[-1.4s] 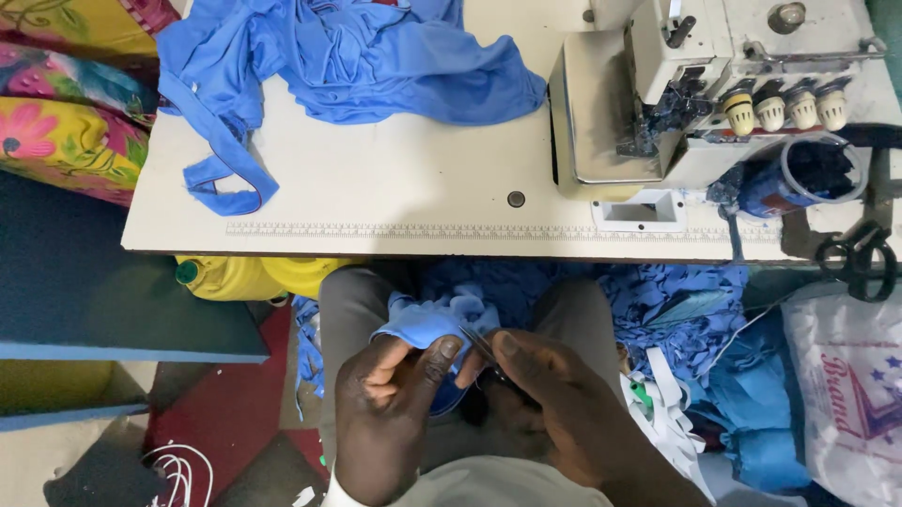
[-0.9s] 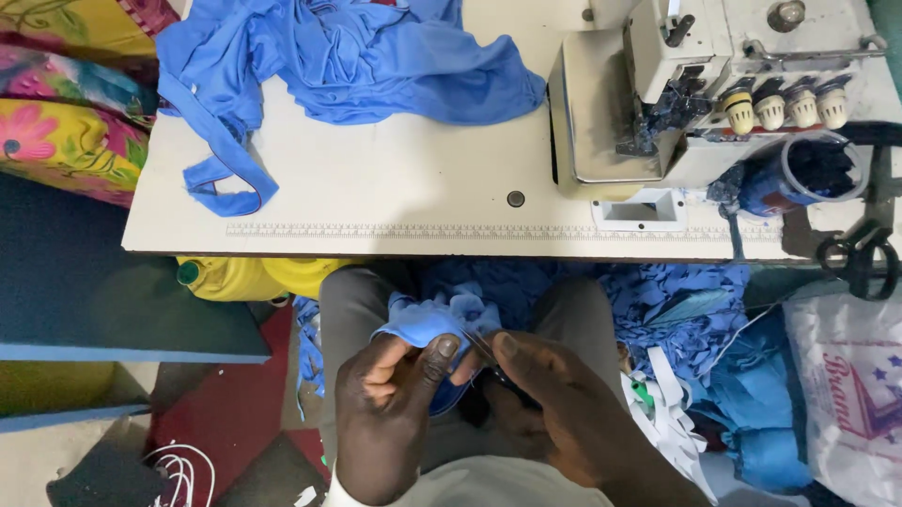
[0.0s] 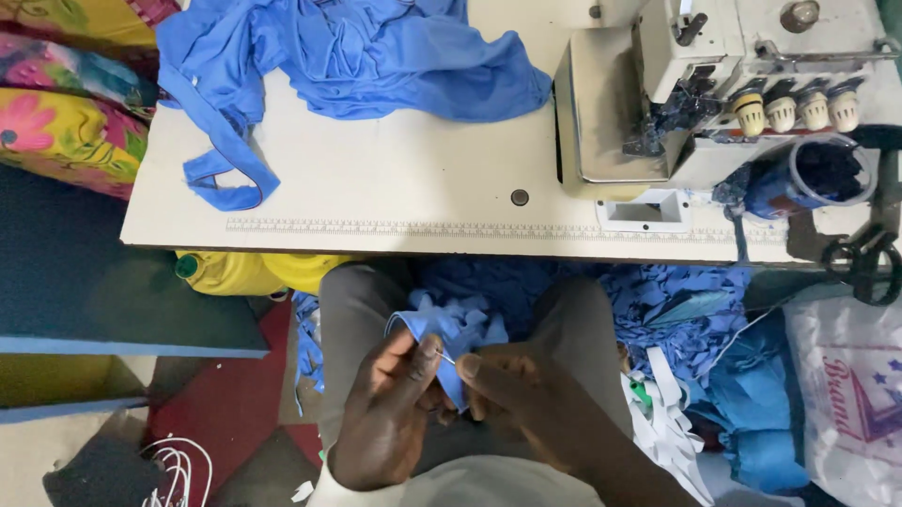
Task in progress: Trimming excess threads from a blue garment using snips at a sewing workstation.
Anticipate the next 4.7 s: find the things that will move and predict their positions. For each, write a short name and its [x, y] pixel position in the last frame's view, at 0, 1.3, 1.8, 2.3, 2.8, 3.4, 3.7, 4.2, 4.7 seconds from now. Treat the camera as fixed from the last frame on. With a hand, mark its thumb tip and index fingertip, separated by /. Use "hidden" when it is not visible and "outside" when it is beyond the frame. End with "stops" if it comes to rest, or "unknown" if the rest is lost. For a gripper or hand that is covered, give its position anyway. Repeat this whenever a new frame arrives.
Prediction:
dark-handled thread snips: [457, 363] [501, 370] [486, 364] [456, 370] [495, 371] [498, 372] [504, 374] [498, 379] [495, 376]
left hand: [434, 341]/[448, 356] [450, 348]/[465, 351] [437, 370]/[470, 354] [444, 346]/[464, 340] [448, 341]/[456, 351] [454, 340]/[467, 350] [468, 345]/[478, 362] [466, 361]/[470, 367] [445, 340]/[444, 324]
right hand: [462, 361]/[480, 415] [508, 346]/[476, 378] [487, 349]/[497, 417] [470, 362]/[472, 424] [510, 348]/[458, 380] [502, 348]/[479, 393] [506, 340]/[484, 396] [487, 353]/[499, 405] [519, 360]/[483, 410]

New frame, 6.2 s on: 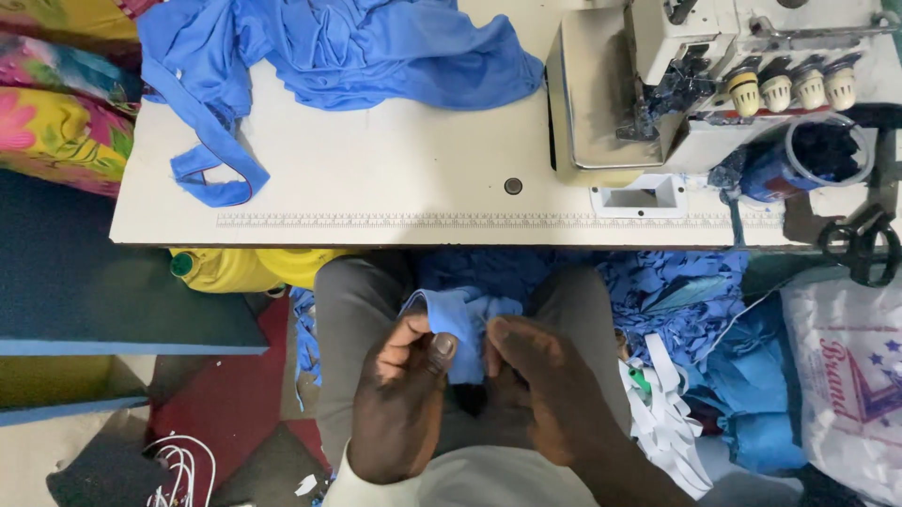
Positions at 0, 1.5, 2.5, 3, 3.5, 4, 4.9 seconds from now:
blue garment: [462, 315] [432, 311] [449, 313] [447, 313] [437, 310] [447, 312] [447, 313]
dark-handled thread snips: hidden [481, 359] [504, 379] [494, 368] [488, 362] [496, 364] [479, 367]
left hand: [448, 342]/[451, 324] [437, 328]/[436, 344] [477, 355]/[476, 365] [432, 321]/[443, 332] [439, 334]/[449, 335] [458, 344]/[458, 334] [430, 325]/[430, 326]
right hand: [496, 322]/[498, 371] [500, 342]/[450, 383] [483, 337]/[494, 392] [503, 341]/[460, 385] [500, 336]/[459, 377] [492, 328]/[484, 387] [499, 354]/[467, 403]

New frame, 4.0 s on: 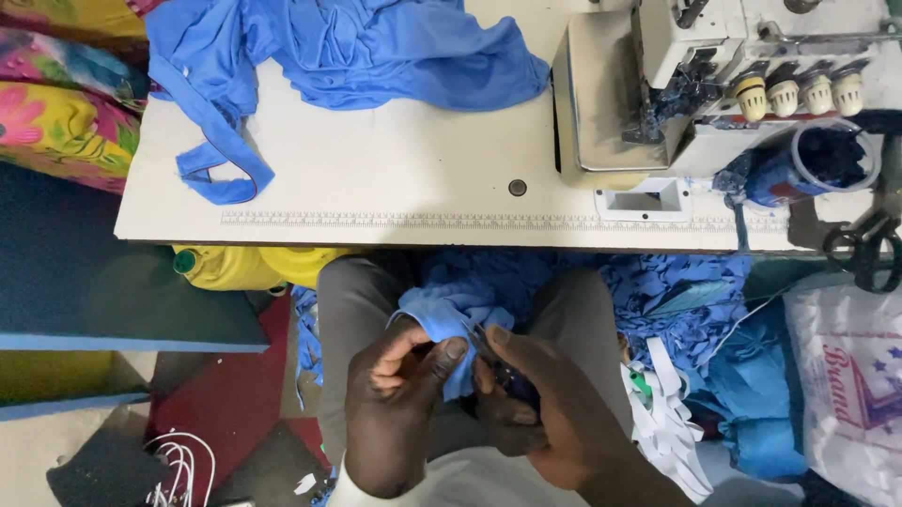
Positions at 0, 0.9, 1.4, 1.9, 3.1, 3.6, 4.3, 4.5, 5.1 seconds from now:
dark-handled thread snips: [498, 365] [480, 367] [488, 363] [494, 364] [486, 358] [492, 364] [502, 369] [466, 352] [490, 359]
left hand: [460, 344]/[460, 334] [431, 325]/[432, 326] [444, 327]/[445, 341] [451, 333]/[457, 343] [439, 326]/[446, 331] [453, 331]/[456, 342] [468, 341]/[482, 364] [443, 340]/[456, 314] [439, 326]/[448, 327]
right hand: [493, 329]/[485, 388] [501, 355]/[468, 404] [501, 337]/[462, 382] [490, 328]/[479, 386] [500, 337]/[458, 387] [498, 334]/[464, 384] [487, 325]/[498, 389] [466, 335]/[478, 396] [495, 330]/[467, 383]

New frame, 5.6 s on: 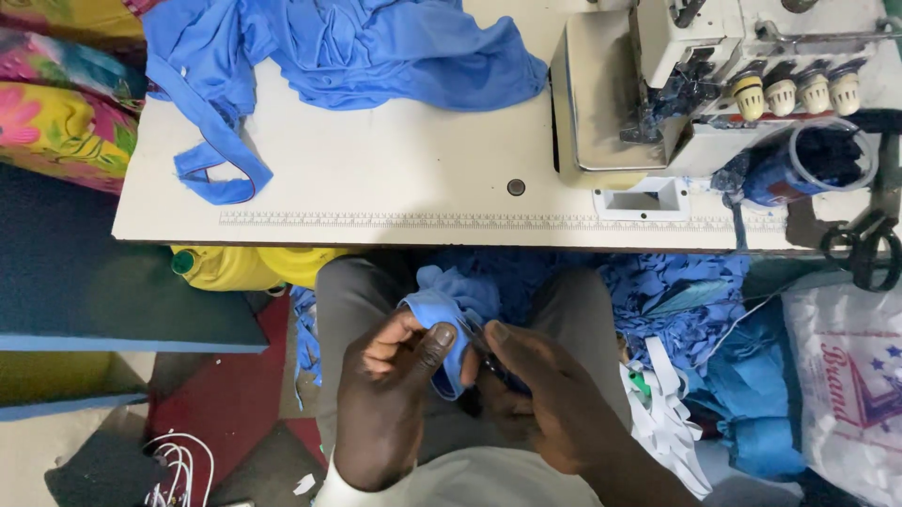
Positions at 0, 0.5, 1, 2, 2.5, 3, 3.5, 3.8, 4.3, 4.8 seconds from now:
blue garment: [450, 304] [453, 310] [462, 306] [441, 305] [456, 311] [460, 313] [469, 316] [475, 325] [464, 311] [461, 311]
dark-handled thread snips: [492, 361] hidden hidden [484, 352] [499, 365] [494, 364] [503, 377] [459, 378] [491, 360] [498, 365]
left hand: [456, 327]/[460, 344] [463, 337]/[467, 331] [458, 346]/[474, 328] [446, 327]/[449, 349] [460, 338]/[469, 339] [463, 349]/[462, 346] [484, 358]/[480, 375] [450, 330]/[446, 351] [452, 332]/[459, 328] [460, 329]/[475, 342]
right hand: [494, 325]/[468, 379] [481, 331]/[497, 386] [471, 342]/[497, 393] [495, 333]/[458, 381] [488, 394]/[482, 338] [491, 334]/[498, 400] [471, 409]/[475, 340] [465, 385]/[514, 405] [514, 341]/[469, 394] [508, 329]/[471, 387]

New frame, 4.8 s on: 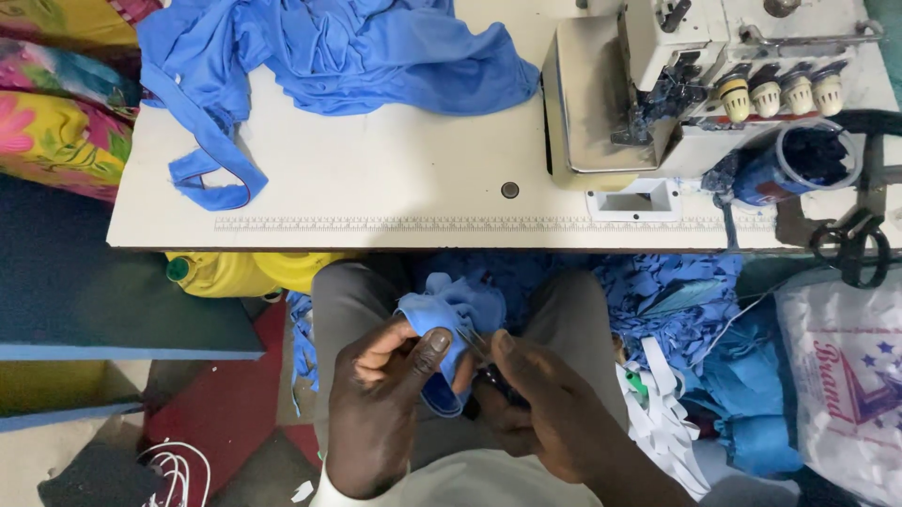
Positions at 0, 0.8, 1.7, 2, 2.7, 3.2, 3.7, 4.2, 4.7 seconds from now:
dark-handled thread snips: [489, 366] [500, 360] [478, 358] [488, 366] [493, 367] [515, 324] [494, 358] stops
left hand: [450, 331]/[465, 343] [458, 337]/[465, 336] [439, 333]/[451, 331] [442, 334]/[448, 335] [457, 342]/[463, 352] [477, 360]/[477, 353] [445, 320]/[452, 324] [444, 321]/[451, 318] [455, 323]/[462, 336]
right hand: [499, 330]/[463, 389] [488, 325]/[493, 379] [494, 346]/[473, 400] [500, 341]/[472, 393] [494, 408]/[476, 336] [506, 292]/[509, 355] [515, 339]/[472, 382] [502, 336]/[471, 379] [499, 329]/[475, 378]

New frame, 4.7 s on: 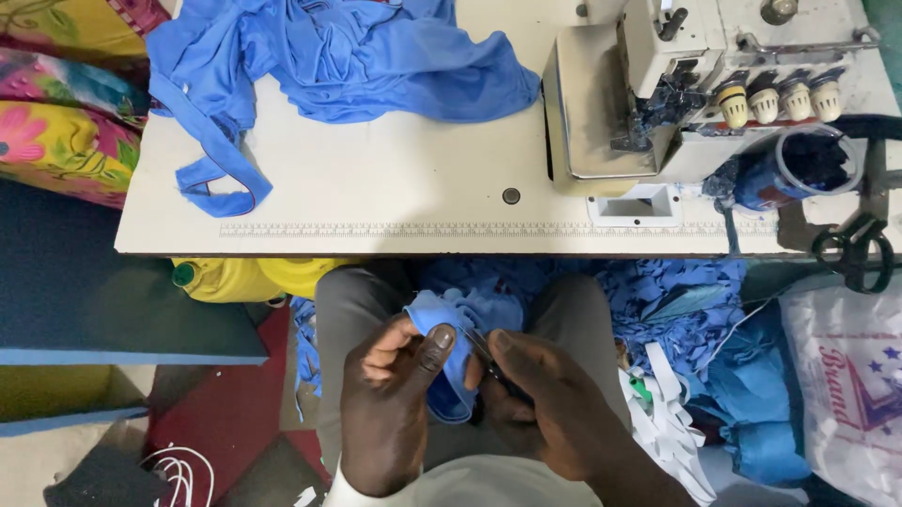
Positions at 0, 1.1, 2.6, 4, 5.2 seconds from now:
dark-handled thread snips: [490, 365] [502, 369] [498, 367] [499, 383] [498, 376]
left hand: [452, 329]/[459, 342] [451, 350]/[476, 352] [464, 341]/[473, 348] [442, 339]/[447, 334] [474, 356]/[472, 367]
right hand: [496, 335]/[473, 384] [489, 322]/[493, 382] [494, 329]/[483, 389] [506, 341]/[478, 406] [489, 330]/[497, 397]

